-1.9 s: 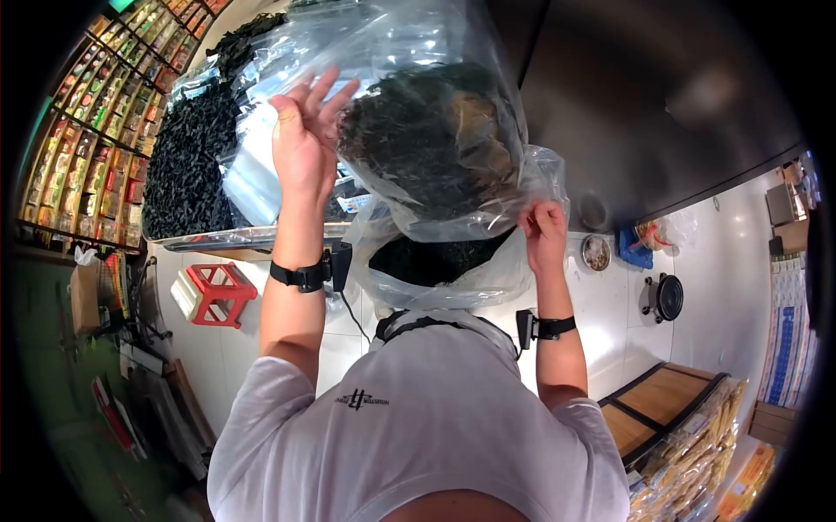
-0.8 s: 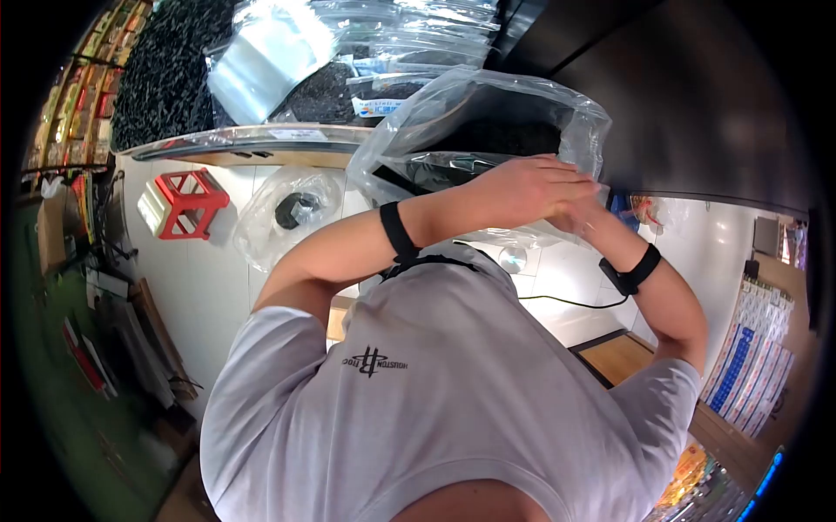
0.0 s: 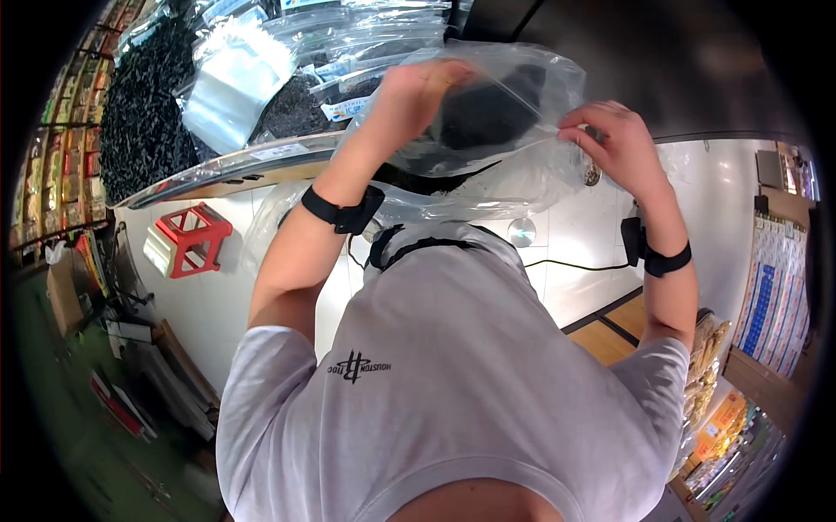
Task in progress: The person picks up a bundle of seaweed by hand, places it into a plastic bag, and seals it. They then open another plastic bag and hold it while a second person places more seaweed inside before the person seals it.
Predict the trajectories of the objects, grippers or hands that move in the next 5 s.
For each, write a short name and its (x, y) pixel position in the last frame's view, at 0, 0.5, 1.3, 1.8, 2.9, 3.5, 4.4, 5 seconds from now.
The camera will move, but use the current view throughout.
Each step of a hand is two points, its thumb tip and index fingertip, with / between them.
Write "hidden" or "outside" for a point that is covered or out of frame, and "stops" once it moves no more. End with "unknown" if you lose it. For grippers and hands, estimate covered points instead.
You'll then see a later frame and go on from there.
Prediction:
clear zip bag filled with seaweed: (477, 120) (481, 117) (470, 125) (447, 142) (406, 202) (396, 203) (416, 191) (421, 187)
left hand: (449, 67)/(466, 72) (419, 50)/(445, 68) (388, 120)/(384, 115) (372, 107)/(382, 107) (415, 175)/(414, 170) (402, 172)/(400, 169) (410, 169)/(411, 165) (415, 162)/(413, 157)
right hand: (566, 130)/(565, 119) (566, 114)/(567, 90) (543, 123)/(540, 121) (527, 135)/(525, 132) (437, 176)/(441, 162) (415, 169)/(419, 163) (419, 160)/(423, 155) (434, 160)/(438, 153)

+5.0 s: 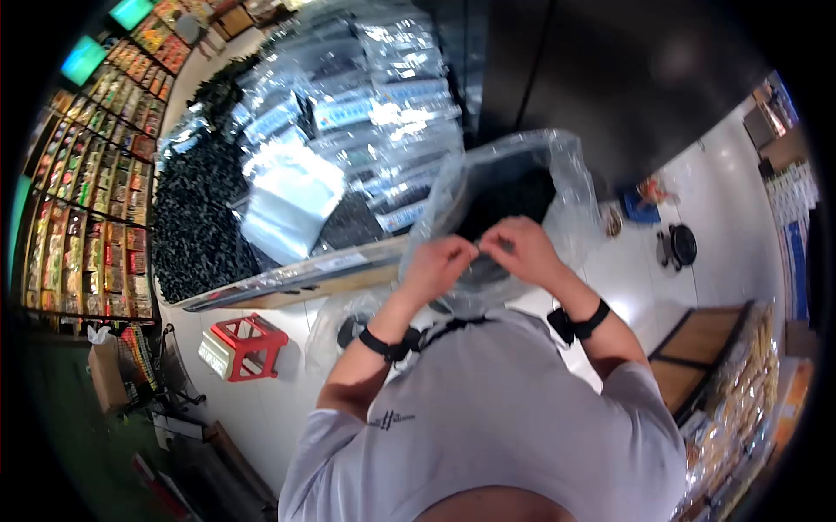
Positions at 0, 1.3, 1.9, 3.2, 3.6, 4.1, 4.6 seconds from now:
left hand: (472, 251)/(469, 248) (478, 257)/(475, 253) (472, 259)/(466, 251) (468, 266)/(461, 259) (456, 254)/(455, 249) (439, 245)/(440, 242) (425, 241)/(429, 238)
right hand: (487, 246)/(489, 240) (503, 257)/(505, 254) (507, 258)/(510, 255) (489, 260)/(491, 258) (511, 257)/(512, 258) (540, 259)/(544, 260) (549, 263)/(553, 263)

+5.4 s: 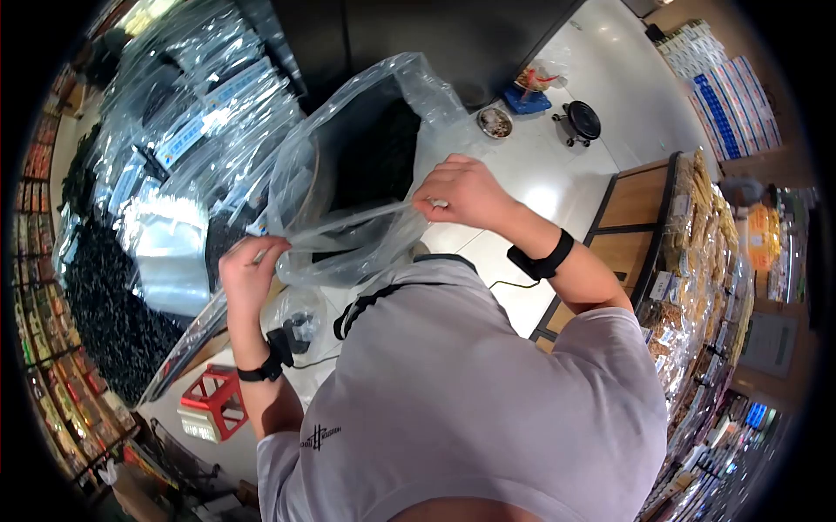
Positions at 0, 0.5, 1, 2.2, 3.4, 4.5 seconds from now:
clear zip bag filled with seaweed: (353, 231) (342, 228) (340, 228) (331, 248) (325, 245) (336, 240)
left hand: (281, 241)/(281, 238) (273, 243)/(272, 240) (267, 243)/(262, 236) (315, 240)/(313, 233) (304, 237)/(300, 234) (318, 230)/(314, 222)
right hand: (424, 204)/(428, 201) (414, 184)/(417, 178) (412, 167)/(414, 162) (340, 226)/(336, 218) (332, 223)/(329, 218) (344, 222)/(342, 215)

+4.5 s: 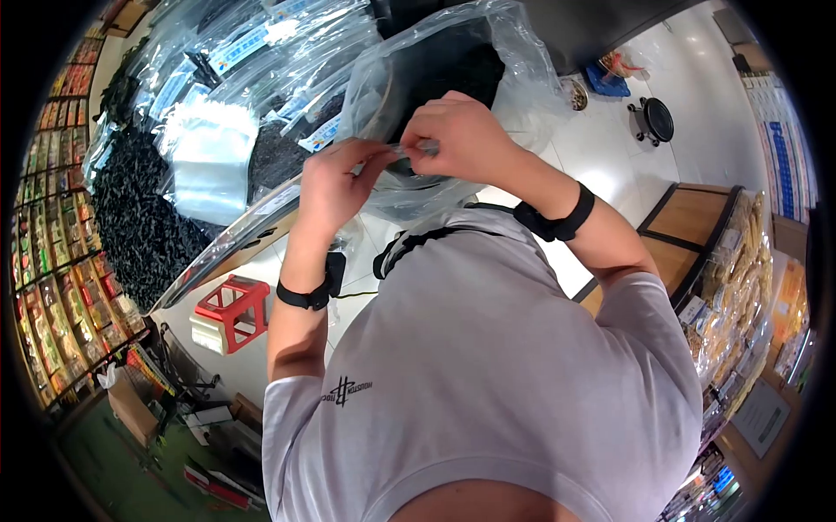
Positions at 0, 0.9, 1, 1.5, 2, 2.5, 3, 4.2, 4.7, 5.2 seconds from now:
clear zip bag filled with seaweed: (405, 170) (422, 134) (426, 132) (440, 147) (247, 231) (233, 345) (235, 259) (283, 271) (269, 302) (276, 284)
left hand: (386, 154)/(383, 145) (330, 135)/(325, 132) (333, 136)/(327, 136) (404, 190)/(386, 172) (211, 337)/(205, 318) (233, 377)/(229, 359) (259, 318)/(213, 309) (284, 296)/(242, 280) (258, 323)/(237, 279) (270, 296)/(245, 268)
right hand: (418, 151)/(417, 143) (516, 102)/(516, 97) (519, 93)/(517, 87) (477, 75)/(465, 69) (360, 140)/(341, 107) (270, 272)/(275, 244) (255, 257)/(248, 262) (279, 277)/(267, 286) (254, 295)/(231, 267) (280, 292)/(245, 263)

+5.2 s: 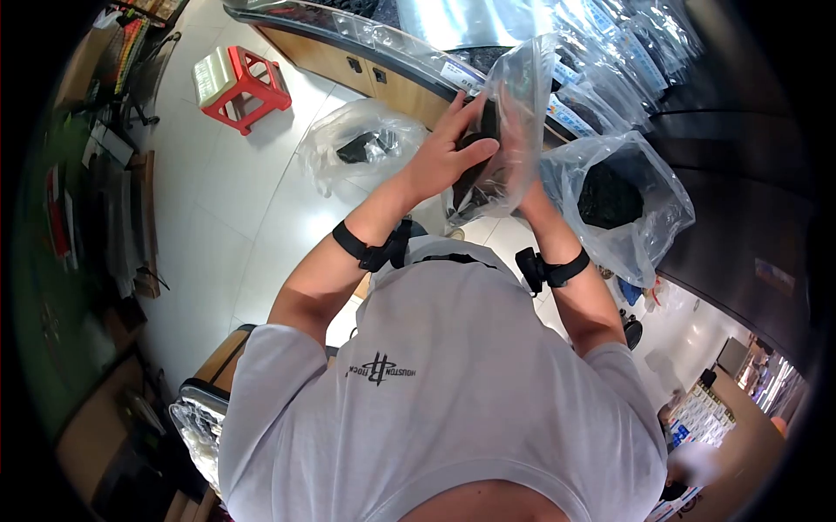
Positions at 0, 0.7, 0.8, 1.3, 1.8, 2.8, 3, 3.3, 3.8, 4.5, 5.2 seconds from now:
clear zip bag filled with seaweed: (494, 141) (443, 167) (440, 167) (423, 181) (444, 159) (374, 161) (363, 149) (362, 121) (385, 124) (367, 130) (356, 129)
left hand: (492, 142)/(486, 94) (462, 167)/(437, 109) (455, 166)/(428, 111) (436, 160)/(409, 110) (405, 165)/(384, 164) (373, 182)/(370, 180) (364, 164)/(363, 165) (349, 134)/(354, 136) (371, 134)/(372, 136) (339, 140)/(337, 139) (329, 133)/(340, 132)
right hand: (476, 146)/(493, 93) (489, 89)/(442, 128) (504, 87)/(435, 127) (466, 114)/(440, 138) (476, 152)/(467, 148) (471, 240)/(460, 243) (470, 237)/(459, 239) (466, 235)/(455, 238) (454, 221)/(446, 226) (462, 231)/(453, 234) (469, 240)/(460, 242)

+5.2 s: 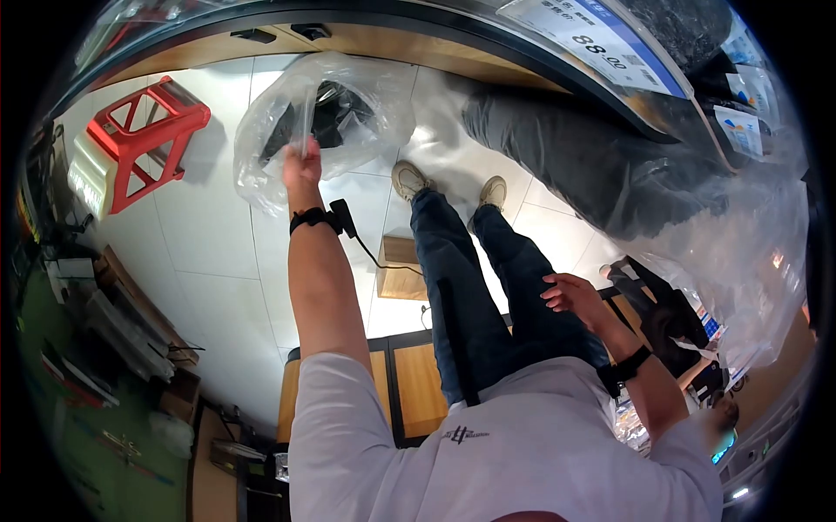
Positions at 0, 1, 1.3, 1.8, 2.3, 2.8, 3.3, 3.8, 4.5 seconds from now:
clear zip bag filled with seaweed: (313, 117) (328, 134) stops
left hand: (278, 145)/(293, 133) (355, 233)/(356, 225) (606, 192)/(596, 181) unknown
right hand: (560, 278)/(545, 278) (674, 340)/(666, 327) (686, 352)/(682, 342) (745, 368)/(747, 366) (760, 368)/(763, 361) (766, 390)/(771, 378) (751, 385)/(755, 374) (756, 371)/(760, 359) (759, 364)/(759, 352)

